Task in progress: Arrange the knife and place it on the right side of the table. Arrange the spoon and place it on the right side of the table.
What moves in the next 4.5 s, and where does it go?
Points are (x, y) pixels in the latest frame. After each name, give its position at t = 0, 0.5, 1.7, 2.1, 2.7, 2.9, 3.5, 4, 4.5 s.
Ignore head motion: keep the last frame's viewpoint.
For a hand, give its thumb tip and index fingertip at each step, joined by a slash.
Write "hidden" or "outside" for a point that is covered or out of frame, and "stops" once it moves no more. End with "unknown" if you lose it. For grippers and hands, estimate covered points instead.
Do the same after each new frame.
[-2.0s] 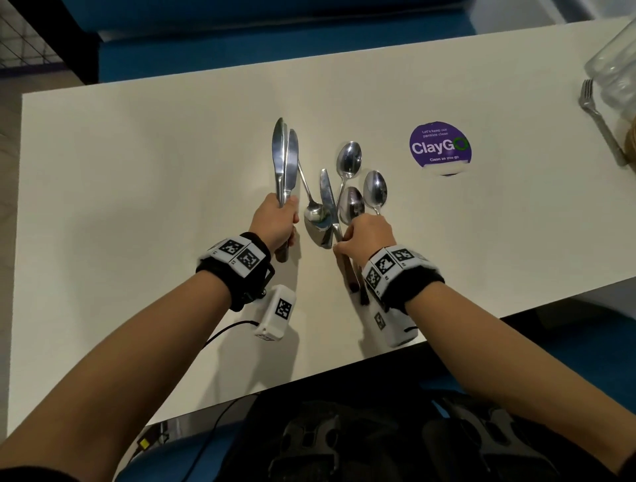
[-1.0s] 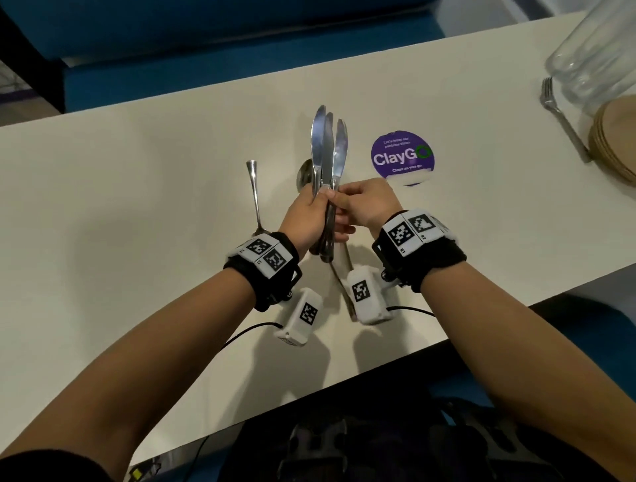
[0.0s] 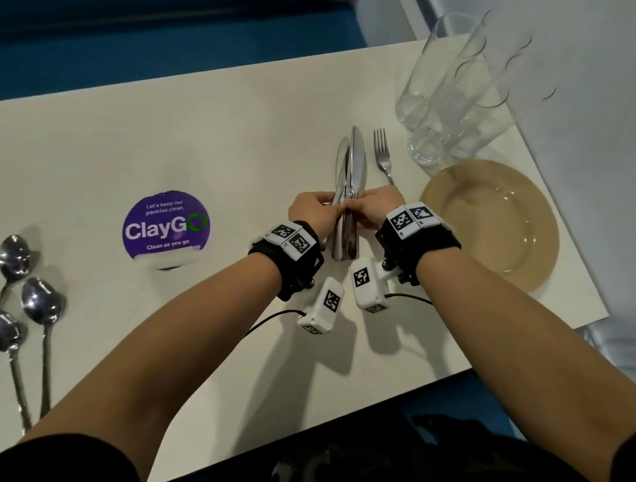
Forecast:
bunch of table knives: (348, 191) (355, 187) (354, 188) (356, 189) (356, 190) (356, 190) (370, 189) stops
bunch of metal spoons: (14, 363) (14, 363) (14, 363) (14, 363) (14, 363) (14, 363) (21, 366) (27, 368) (3, 344)
left hand: (349, 199)/(343, 197) (357, 196)/(346, 213) (364, 211)/(341, 198) (365, 212)/(342, 195) (361, 206)/(339, 190) (359, 202)/(336, 198) (60, 285)/(54, 281) (21, 372)/(8, 380) outside/(14, 344)
right hand: (337, 202)/(346, 211) (355, 191)/(361, 191) (370, 200)/(373, 193) (378, 194)/(373, 194) (369, 200)/(374, 200) (368, 193)/(372, 200) (118, 288)/(126, 277) (47, 341)/(73, 338) (43, 350)/(48, 354)

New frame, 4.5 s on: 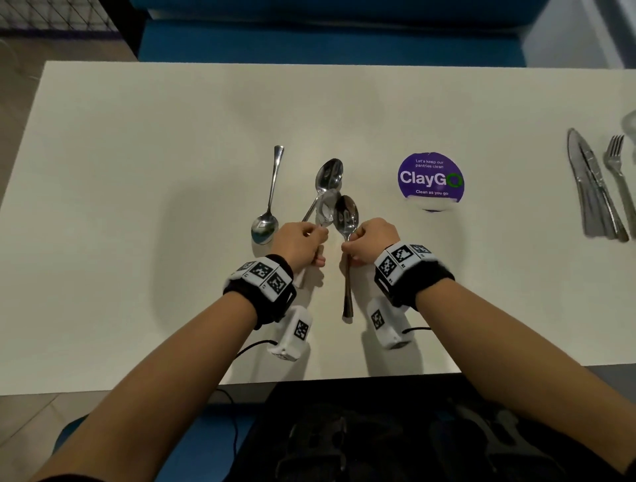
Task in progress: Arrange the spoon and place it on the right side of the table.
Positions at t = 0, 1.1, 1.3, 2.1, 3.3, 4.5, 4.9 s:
bunch of metal spoons: (316, 237) (249, 175) (250, 175) (216, 160) (265, 163) (560, 193) (569, 180)
metal spoon: (317, 200) (316, 216) (322, 220) hidden hidden hidden hidden
left hand: (323, 228)/(327, 237) (255, 170)/(257, 193) (257, 168)/(257, 193) (222, 153)/(230, 174) (259, 158)/(276, 177) (555, 196)/(554, 197) (571, 185)/(586, 186)
right hand: (342, 248)/(349, 251) (303, 211)/(314, 220) (310, 214)/(319, 223) (275, 186)/(264, 182) (265, 157)/(265, 169) (558, 195)/(568, 200) (568, 183)/(559, 186)

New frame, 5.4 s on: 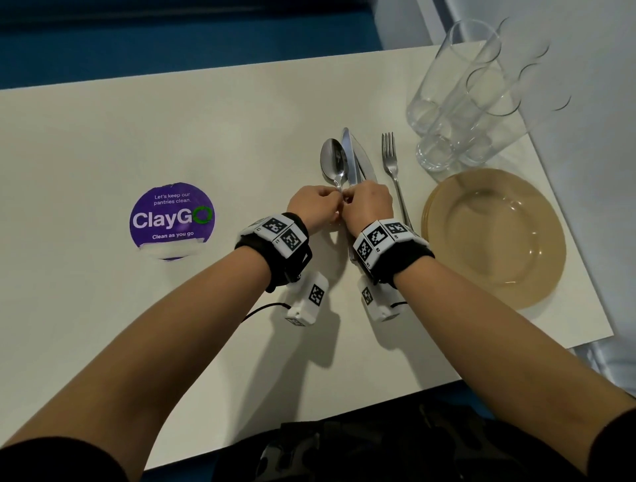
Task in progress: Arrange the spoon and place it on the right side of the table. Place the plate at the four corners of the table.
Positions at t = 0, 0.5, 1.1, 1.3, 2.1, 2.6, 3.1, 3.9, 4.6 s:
tan plate: (496, 237) (496, 237) (488, 245) (478, 237) (256, 200) (105, 243) outside outside (138, 140)
left hand: (337, 198)/(353, 202) (384, 185)/(375, 163) (431, 219)/(426, 236) (412, 208)/(416, 225) (132, 303)/(136, 306) outside/(6, 267) outside outside outside
right hand: (345, 200)/(339, 200) (415, 174)/(439, 153) (519, 279)/(549, 280) (514, 273)/(545, 272) (296, 212)/(325, 208) (134, 233)/(171, 219) outside outside (136, 187)/(139, 201)

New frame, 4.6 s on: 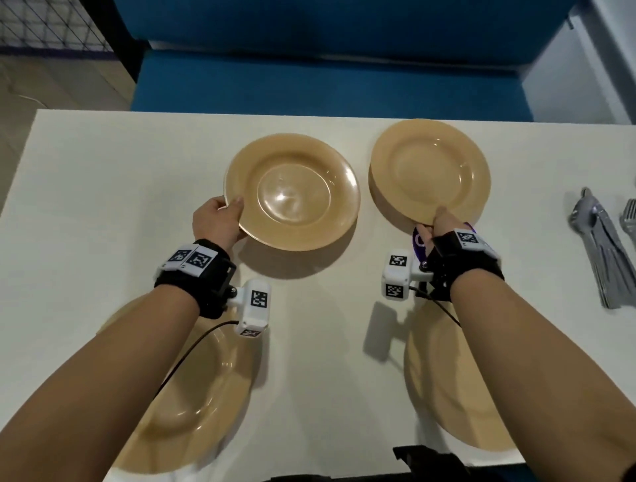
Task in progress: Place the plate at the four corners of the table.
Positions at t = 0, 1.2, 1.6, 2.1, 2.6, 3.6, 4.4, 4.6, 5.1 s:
tan plate: (477, 370) (477, 370) (477, 370) (477, 370) (477, 370) (477, 370) (477, 370) (477, 370) (468, 358)
tan plate: (179, 383) (179, 383) (179, 383) (179, 383) (180, 369) (165, 366) (136, 357) stops
tan plate: (292, 192) (167, 169) stops
left hand: (239, 198)/(238, 198) (104, 192)/(92, 163) (104, 189)/(91, 163) (104, 265)/(79, 227) (79, 363)/(92, 333) (45, 367)/(61, 341) (219, 303)/(216, 268) (331, 304)/(328, 270) (423, 322)/(417, 300)
right hand: (429, 212)/(429, 224) (212, 196)/(228, 169) (214, 194)/(234, 171) (194, 259)/(223, 223) (230, 338)/(229, 307) (200, 362)/(202, 321) (274, 294)/(293, 263) (366, 283)/(378, 256) (512, 309)/(498, 285)

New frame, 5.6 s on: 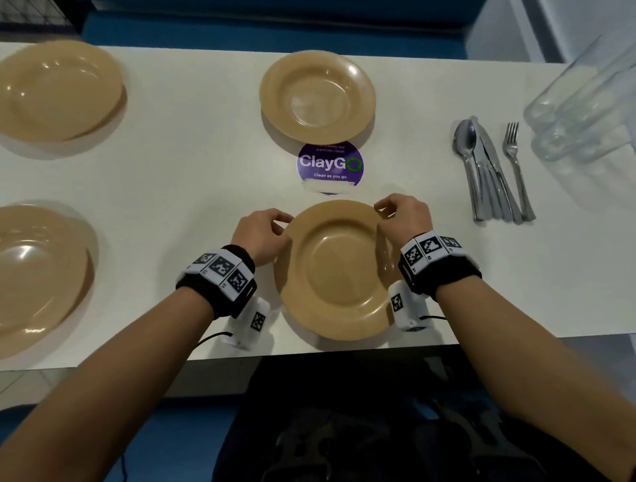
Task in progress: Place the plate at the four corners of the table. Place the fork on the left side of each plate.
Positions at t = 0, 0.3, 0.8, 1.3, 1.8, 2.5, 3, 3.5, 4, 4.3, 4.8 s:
tan plate: (318, 97) (318, 97) (318, 99) (335, 94) stops
bunch of metal forks: (518, 171) (518, 171) (518, 171) (518, 171) (518, 171) (519, 170) (519, 152) (399, 130) (308, 170) (306, 187) (311, 198)
metal fork: hidden hidden hidden hidden hidden hidden hidden (383, 119) (250, 245) (260, 277) (266, 279)
left hand: (288, 232)/(293, 219) (289, 195)/(283, 182) (270, 115)/(247, 96) (288, 111)/(275, 89) (291, 96)/(268, 70) (535, 163)/(508, 144) (518, 151)/(516, 160) (387, 125)/(392, 131) (255, 237)/(255, 245) (266, 265)/(257, 275) (274, 279)/(262, 271)
right hand: (384, 220)/(375, 208) (377, 194)/(374, 188) (358, 127)/(382, 116) (375, 126)/(388, 109) (390, 121)/(402, 116) (521, 175)/(532, 173) (512, 160)/(510, 160) (389, 143)/(391, 140) (298, 176)/(301, 175) (295, 194)/(299, 191) (301, 204)/(304, 200)

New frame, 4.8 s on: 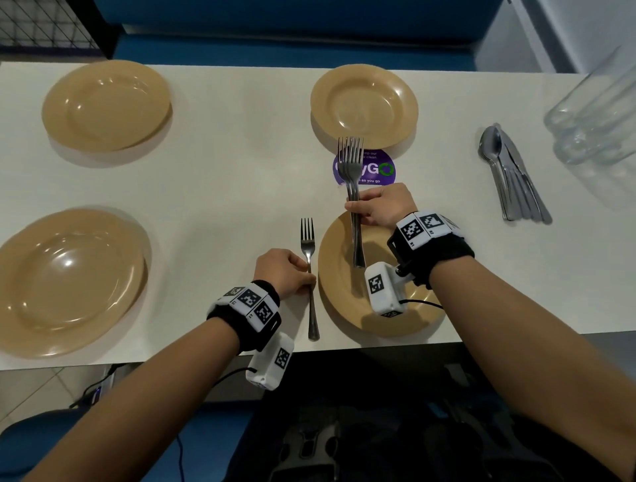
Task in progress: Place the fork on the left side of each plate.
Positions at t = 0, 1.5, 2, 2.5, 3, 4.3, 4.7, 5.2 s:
bunch of metal forks: (354, 199) (344, 202) (234, 174) (23, 177) outside outside outside outside
metal fork: (310, 277) (302, 267) stops
metal fork: hidden hidden (231, 164) (3, 209) outside outside outside outside
left hand: (317, 276)/(307, 269) (298, 250)/(294, 247) (236, 167)/(244, 171) (0, 193)/(16, 199) outside outside outside outside
right hand: (345, 204)/(346, 201) (336, 209)/(338, 206) (238, 185)/(238, 182) (45, 183)/(54, 179) (13, 202)/(20, 200) (14, 213)/(9, 212) (17, 214)/(12, 213) (19, 220)/(13, 217)

